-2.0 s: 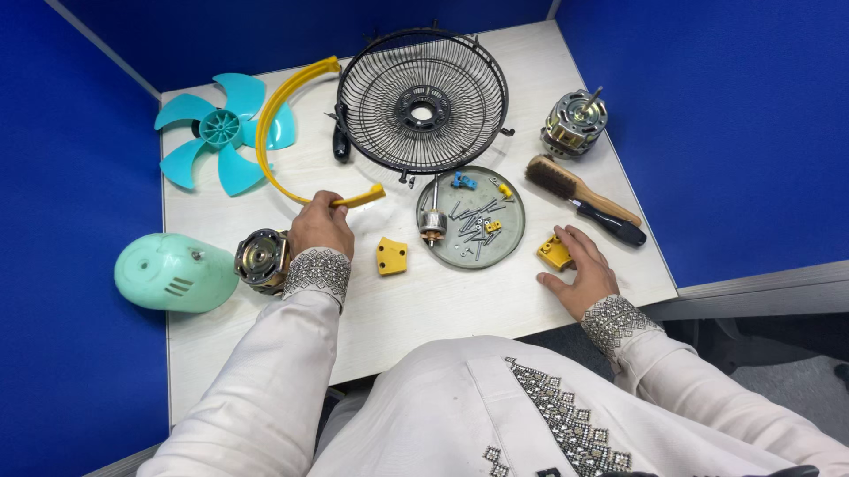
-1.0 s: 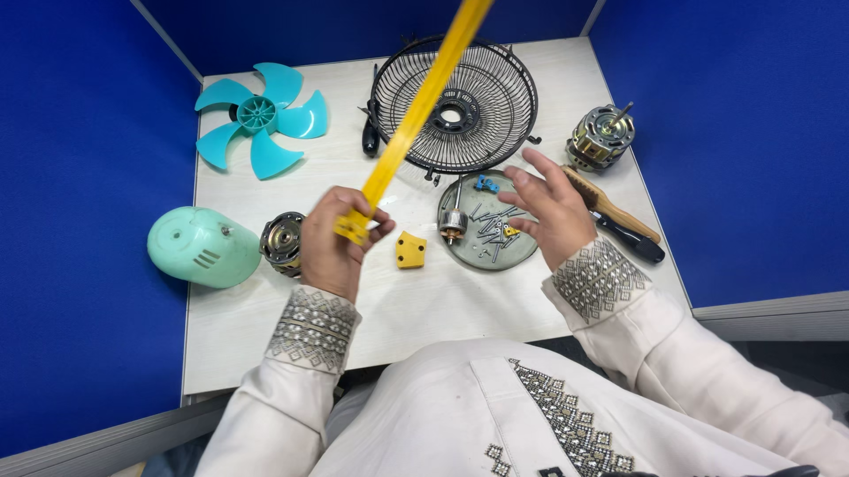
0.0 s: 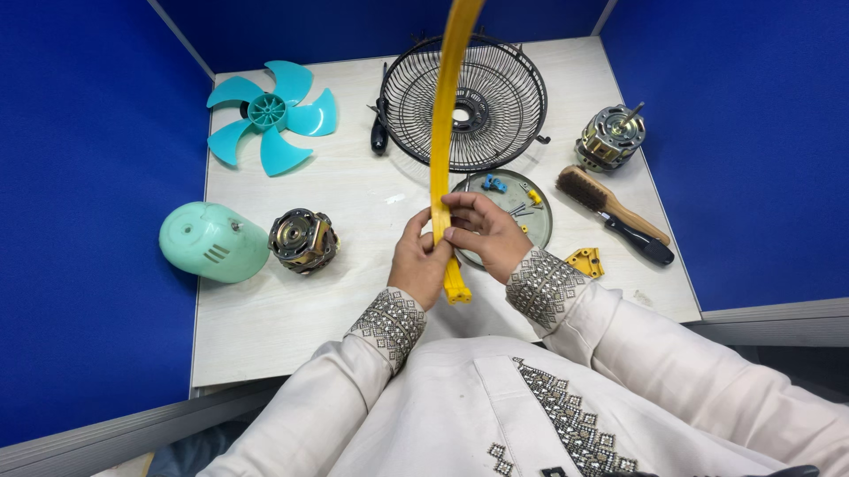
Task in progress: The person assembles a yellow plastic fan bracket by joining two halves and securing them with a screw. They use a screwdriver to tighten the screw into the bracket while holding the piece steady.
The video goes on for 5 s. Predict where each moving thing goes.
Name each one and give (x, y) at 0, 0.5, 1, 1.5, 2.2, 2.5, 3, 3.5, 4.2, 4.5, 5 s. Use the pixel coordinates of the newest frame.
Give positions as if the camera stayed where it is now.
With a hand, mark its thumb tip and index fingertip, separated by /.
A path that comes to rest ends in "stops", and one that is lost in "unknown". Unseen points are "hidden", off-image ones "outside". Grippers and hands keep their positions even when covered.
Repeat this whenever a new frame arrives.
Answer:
curved yellow plastic arc: (447, 86) (337, 119) (333, 48) (348, 30) (413, 33) (425, 34) (431, 35) (425, 36) (348, 44) (294, 50) (214, 103)
yellow plastic bracket half: (585, 264) (580, 260) (535, 206) (473, 199) (469, 201) (475, 193) (476, 199) (474, 221) (477, 216) (458, 203) (397, 207)
left hand: (448, 237)/(438, 211) (391, 220)/(389, 210) (420, 187)/(413, 177) (436, 168)/(427, 159) (447, 152)/(433, 146) (459, 153)/(444, 154) (459, 160)/(443, 160) (467, 187)/(459, 165) (465, 191)/(466, 186) (438, 176)/(439, 172) (377, 187)/(376, 179)
right hand: (448, 235)/(445, 201) (569, 280)/(592, 237) (507, 242)/(531, 186) (481, 190)/(463, 164) (478, 197)/(458, 172) (481, 183)/(461, 157) (457, 231)/(459, 171) (478, 232)/(468, 174) (491, 197)/(478, 191) (520, 172)/(493, 174) (430, 297)/(409, 240)

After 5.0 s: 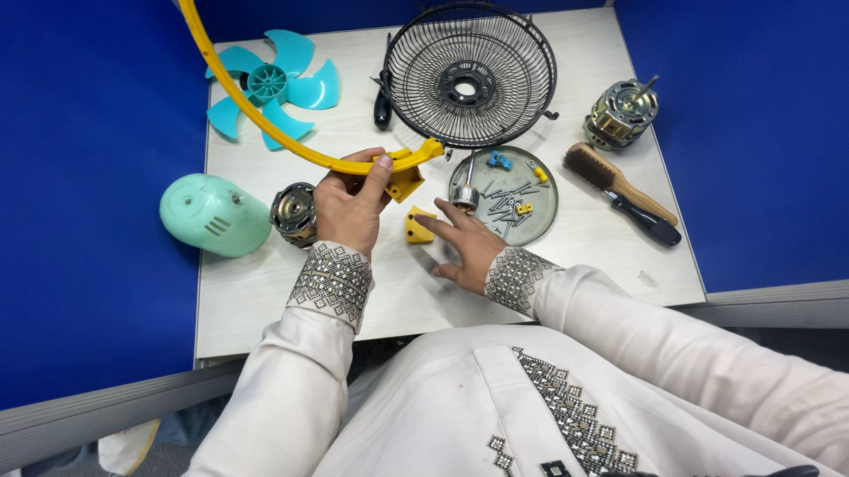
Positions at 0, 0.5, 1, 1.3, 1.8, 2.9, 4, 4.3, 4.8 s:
curved yellow plastic arc: (219, 69) (206, 54) (222, 22) (236, 24) (237, 30) (231, 33) (205, 43) (236, 47) (210, 49)
yellow plastic bracket half: (403, 179) (401, 176) (435, 157) (442, 161) (440, 162) (445, 146) hidden hidden hidden
yellow plastic bracket half: (419, 227) (435, 251) (482, 159) (487, 165) (492, 174) (469, 159) (460, 160) (452, 161) (467, 161)
left hand: (384, 160)/(384, 153) (382, 156)/(379, 147) (419, 138)/(415, 127) (430, 141)/(423, 129) (427, 142)/(419, 132) (440, 145)/(437, 135) (431, 152)/(436, 137) (416, 157)/(432, 142) (439, 154)/(441, 142)
right hand: (436, 275)/(416, 216) (437, 276)/(430, 232) (463, 199)/(495, 133) (486, 192)/(495, 141) (514, 172)/(496, 143) (456, 192)/(484, 136) (480, 169)/(483, 130) (462, 182)/(470, 138) (499, 160)/(486, 134)

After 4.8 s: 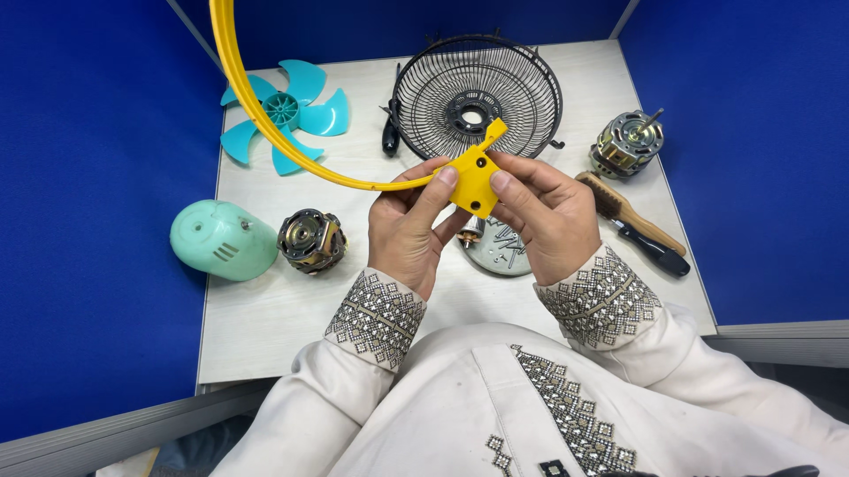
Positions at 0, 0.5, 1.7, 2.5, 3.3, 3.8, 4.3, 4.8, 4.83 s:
curved yellow plastic arc: (236, 77) (250, 81) (217, 101) (206, 102) (181, 131) (172, 137) (176, 138) (219, 124) (220, 119)
yellow plastic bracket half: (472, 182) (483, 186) (448, 207) (427, 200) (415, 205) (412, 208) (414, 210) (435, 209) (437, 207)
left hand: (446, 174)/(448, 163) (461, 176)/(458, 167) (434, 196)/(430, 187) (416, 191)/(412, 182) (403, 198)/(399, 190) (399, 200)/(394, 191) (401, 201)/(397, 194) (421, 199)/(419, 192) (423, 197)/(420, 190)
right hand: (503, 181)/(490, 156) (509, 183)/(498, 166) (493, 220)/(476, 212) (544, 220)/(549, 208) (551, 192)/(540, 183) (551, 196)/(539, 186) (543, 195)/(547, 191) (548, 222)/(551, 214) (546, 220)/(547, 212)

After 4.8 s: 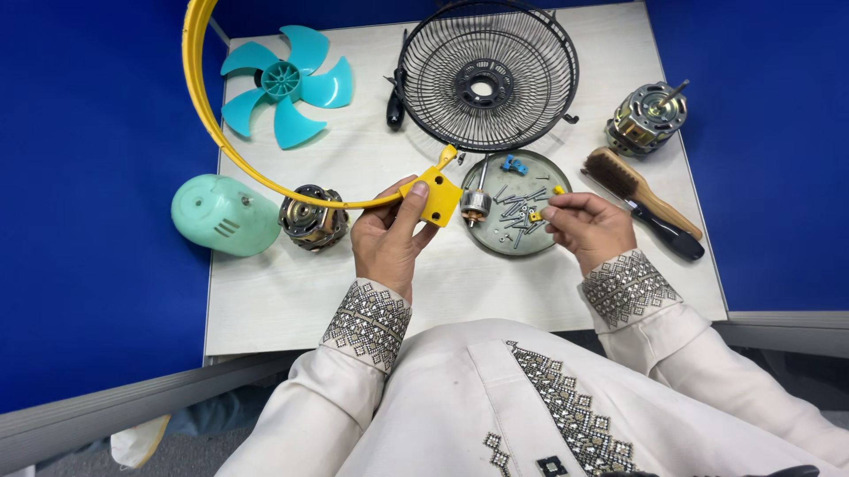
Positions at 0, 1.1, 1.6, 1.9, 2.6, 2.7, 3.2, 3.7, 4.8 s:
curved yellow plastic arc: (202, 106) (223, 97) (225, 94) (232, 92) (212, 96) (213, 95) stops
yellow plastic bracket half: (435, 197) (456, 205) (461, 205) (460, 205) (446, 201) (449, 202) (455, 197) (458, 199) (463, 202)
black-handled screwdriver: (647, 219) (647, 219) (647, 219) (647, 219) (647, 222) (649, 220) (661, 227) (661, 204) (626, 199)
small metal screw: (541, 209) (462, 190) (474, 180) (468, 189) (450, 185) (452, 184) (457, 179) (462, 183) (476, 191)
left hand: (419, 188)/(418, 179) (443, 194)/(439, 183) (445, 194)/(442, 183) (446, 196)/(445, 185) (431, 191)/(428, 182) (434, 191)/(431, 182) (440, 187)/(436, 177) (444, 190)/(436, 179) (450, 194)/(441, 181)
right hand: (552, 209)/(553, 200) (469, 193)/(468, 182) (490, 182)/(484, 172) (482, 203)/(477, 183) (634, 232)/(648, 215) (645, 243)/(659, 223) (658, 249)/(668, 222) (664, 207)/(734, 161) (625, 197)/(703, 161)

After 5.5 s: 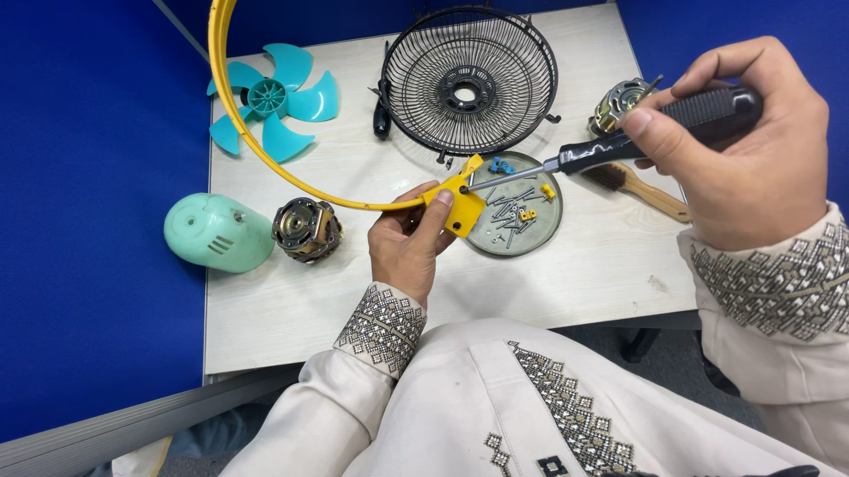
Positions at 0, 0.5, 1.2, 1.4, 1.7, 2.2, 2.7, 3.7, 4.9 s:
curved yellow plastic arc: (228, 103) (241, 107) (246, 109) (245, 108) (243, 108) (242, 110) (239, 111) (210, 125) (186, 151)
yellow plastic bracket half: (459, 207) (462, 208) (463, 208) (462, 207) (461, 206) (457, 206) (455, 203) (437, 207) (421, 217)
black-handled screwdriver: (606, 150) (620, 134) (630, 139) (627, 141) (614, 154) (611, 172) (618, 180) (619, 226) (602, 197)
small metal screw: (464, 189) (468, 191) (468, 191) (467, 190) (466, 188) (461, 188) (459, 186) (440, 190) (423, 200)
left hand: (445, 194)/(440, 185) (450, 196)/(446, 186) (450, 197)/(448, 186) (448, 196)/(446, 187) (447, 196)/(447, 187) (442, 195)/(443, 188) (438, 192)/(439, 186) (422, 198)/(421, 189) (405, 208)/(403, 200)
right hand: (636, 114)/(687, 93) (656, 74)/(693, 71) (682, 81)/(714, 84) (682, 86)/(708, 89) (663, 102)/(683, 106) (664, 134)/(697, 134) (677, 138)/(703, 141) (615, 241)/(636, 235) (538, 214)/(531, 194)

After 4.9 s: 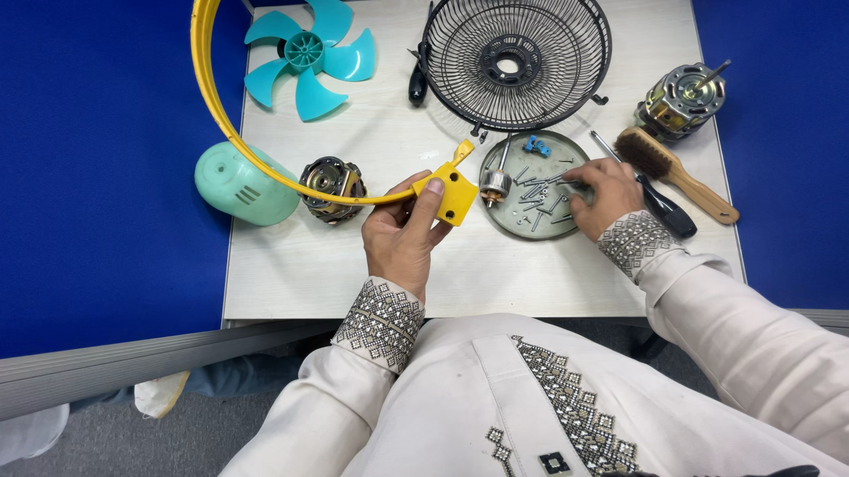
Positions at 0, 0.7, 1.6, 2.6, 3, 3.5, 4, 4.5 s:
curved yellow plastic arc: (214, 103) (196, 112) (215, 83) (207, 99) (202, 97) (203, 104) (180, 107) (197, 87)
yellow plastic bracket half: (450, 195) (444, 195) (454, 192) (447, 196) (444, 194) (445, 194) (431, 194) (439, 190)
metal rotor with shaft: (495, 183) (512, 189) (616, 214) (605, 200) (600, 193) stops
small metal screw: (454, 176) (447, 176) (459, 173) (450, 178) (447, 175) (448, 177) (432, 177) (443, 173)
small yellow plastic clip: (589, 179) (589, 179) (589, 179) (579, 173) (566, 186) stops
left hand: (435, 184)/(432, 174) (429, 186)/(424, 174) (441, 180)/(437, 169) (434, 185)/(430, 174) (429, 183)/(425, 172) (429, 185)/(425, 173) (415, 185)/(411, 174) (425, 179)/(422, 169)
right hand: (571, 201)/(566, 179) (513, 208)/(521, 177) (623, 232)/(623, 201) (569, 202)/(584, 174) (575, 206)/(586, 181) (541, 190)/(549, 148) (578, 207)/(587, 181) (570, 243)/(584, 213)

